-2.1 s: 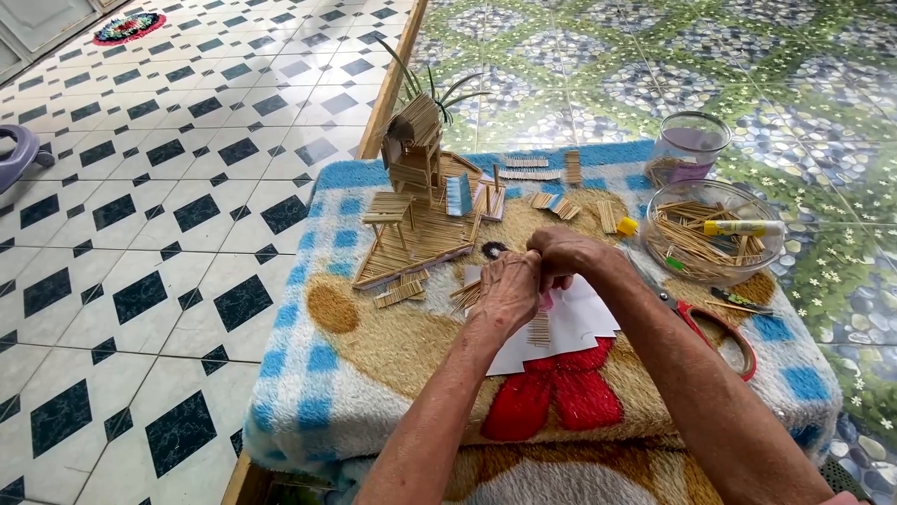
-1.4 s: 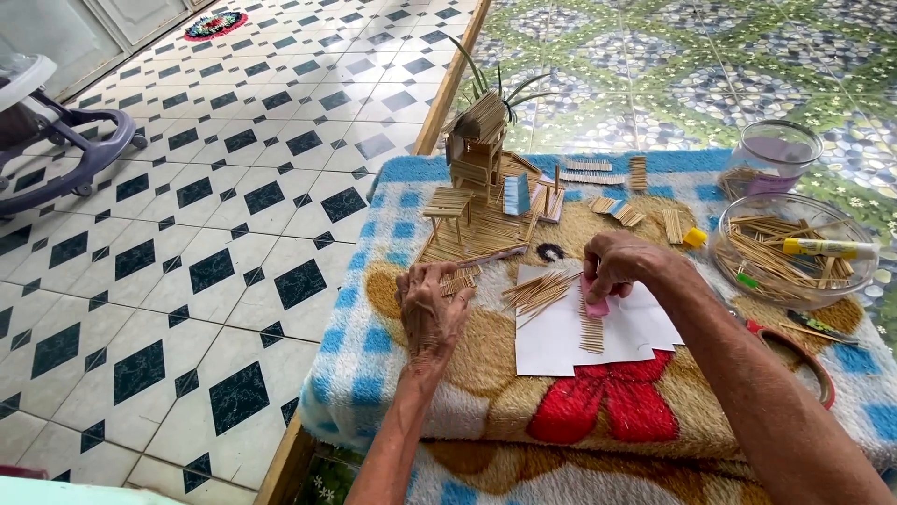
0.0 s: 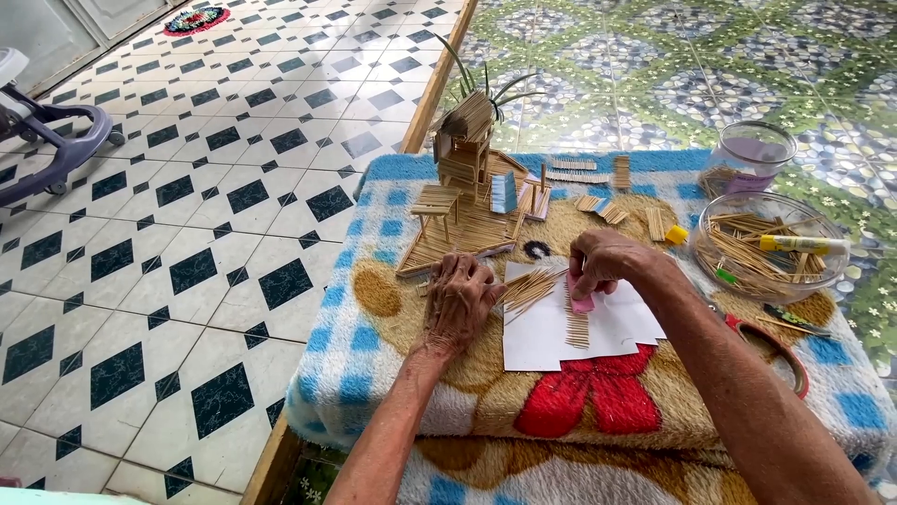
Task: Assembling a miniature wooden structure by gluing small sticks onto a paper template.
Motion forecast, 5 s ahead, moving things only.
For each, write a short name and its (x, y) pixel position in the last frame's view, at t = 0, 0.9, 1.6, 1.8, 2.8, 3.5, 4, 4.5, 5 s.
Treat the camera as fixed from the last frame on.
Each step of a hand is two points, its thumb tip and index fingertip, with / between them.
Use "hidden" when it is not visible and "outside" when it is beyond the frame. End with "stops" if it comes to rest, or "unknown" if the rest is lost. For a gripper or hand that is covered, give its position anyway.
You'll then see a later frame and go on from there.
left hand: (508, 289)/(486, 285) (506, 273)/(486, 282) (502, 272)/(485, 280) (503, 274)/(486, 279) (502, 273)/(486, 278) (548, 323)/(549, 293) (546, 316)/(544, 277) (538, 305)/(541, 291) (536, 302)/(538, 286)

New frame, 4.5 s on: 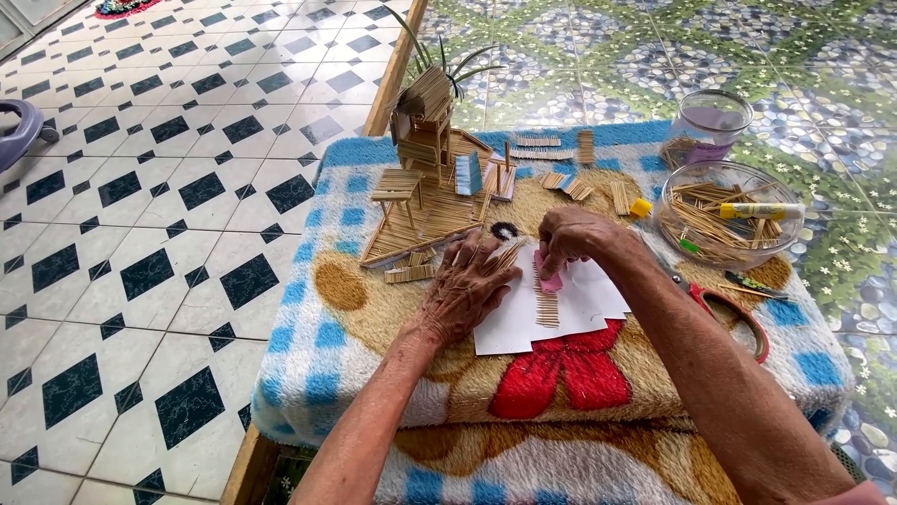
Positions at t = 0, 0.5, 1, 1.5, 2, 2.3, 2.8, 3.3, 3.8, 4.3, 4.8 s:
left hand: (509, 287)/(512, 273) (508, 284)/(509, 267) (505, 283)/(507, 267) (516, 285)/(508, 254) (517, 284)/(505, 253) (516, 285)/(506, 252) (506, 276)/(508, 254) (516, 291)/(507, 246) (507, 279)/(502, 246) stops

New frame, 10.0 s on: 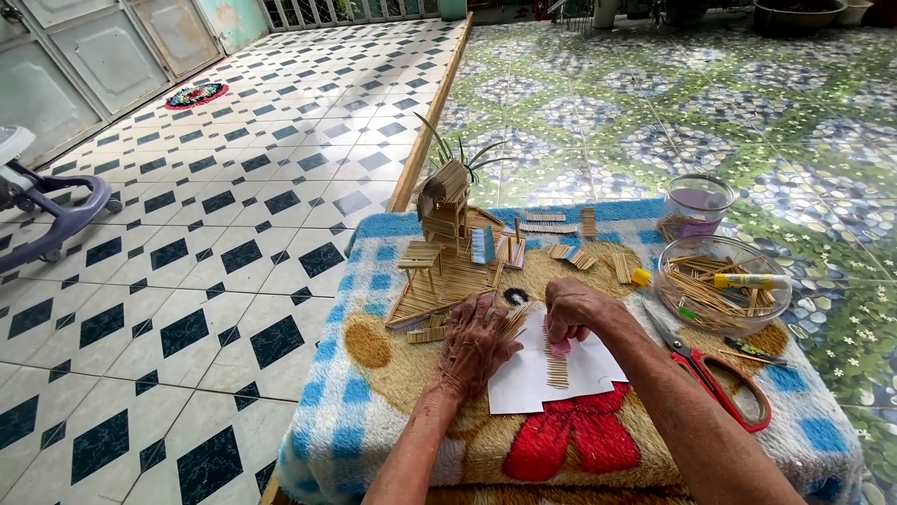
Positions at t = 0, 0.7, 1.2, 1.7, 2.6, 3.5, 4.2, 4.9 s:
left hand: (526, 343)/(507, 310) (524, 343)/(504, 310) (522, 341)/(504, 310) (521, 342)/(505, 311) (511, 328)/(506, 307) (520, 337)/(516, 315) (515, 339)/(519, 328) (508, 341)/(510, 324)

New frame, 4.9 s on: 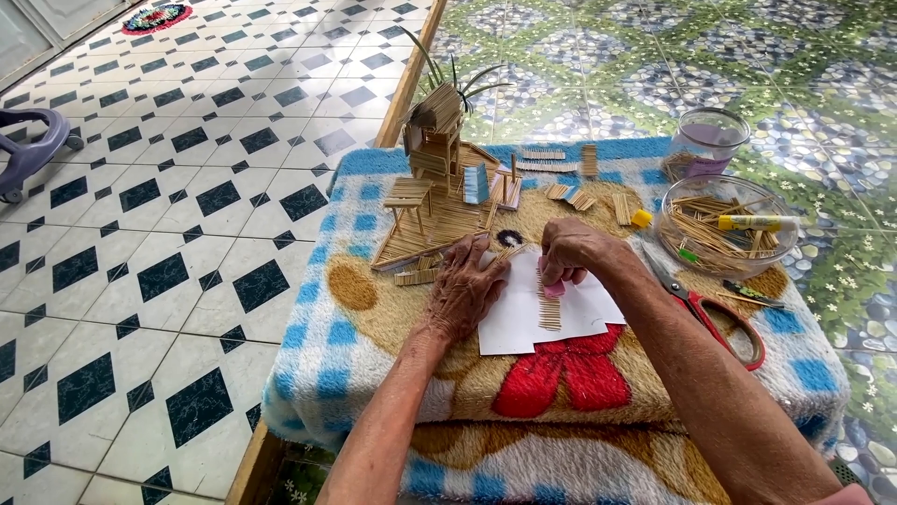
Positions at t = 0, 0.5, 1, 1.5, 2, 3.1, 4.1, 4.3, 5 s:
small pink block: (552, 285) (551, 285) (551, 283) (551, 279) (547, 273) (587, 277) (568, 273) (560, 278) (548, 281)
right hand: (544, 284)/(545, 272) (545, 283)/(547, 273) (544, 283)/(545, 273) (548, 275)/(548, 269) (557, 301)/(541, 249) (604, 284)/(585, 257) (562, 295)/(569, 258) (551, 301)/(557, 266) (543, 302)/(543, 272)

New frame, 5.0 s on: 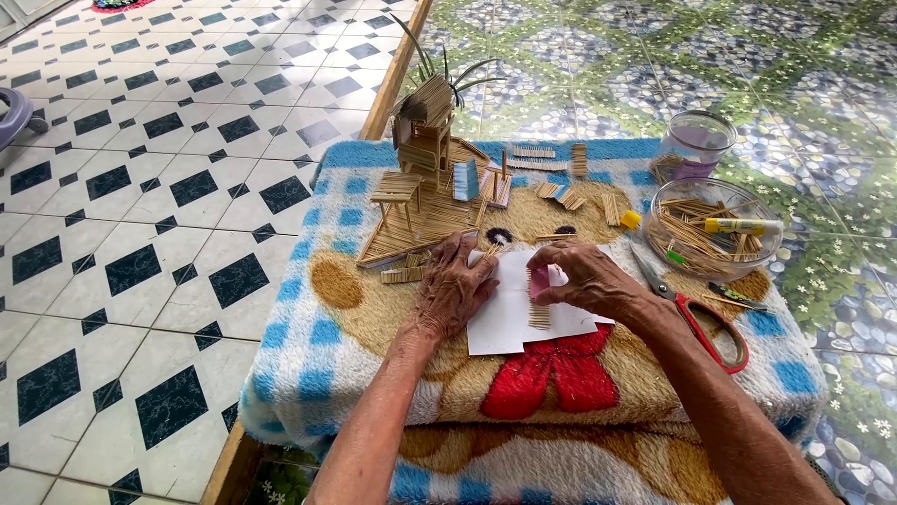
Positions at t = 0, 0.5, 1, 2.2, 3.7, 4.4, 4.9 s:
left hand: (500, 277)/(495, 258) (503, 283)/(526, 262) (507, 300)/(537, 284) (498, 300)/(540, 281) (508, 298)/(542, 278) stops
right hand: (534, 303)/(534, 273) (539, 306)/(535, 274) (539, 309)/(538, 276) (548, 305)/(539, 292) (550, 304)/(539, 290) (549, 305)/(537, 283) (549, 306)/(535, 283)

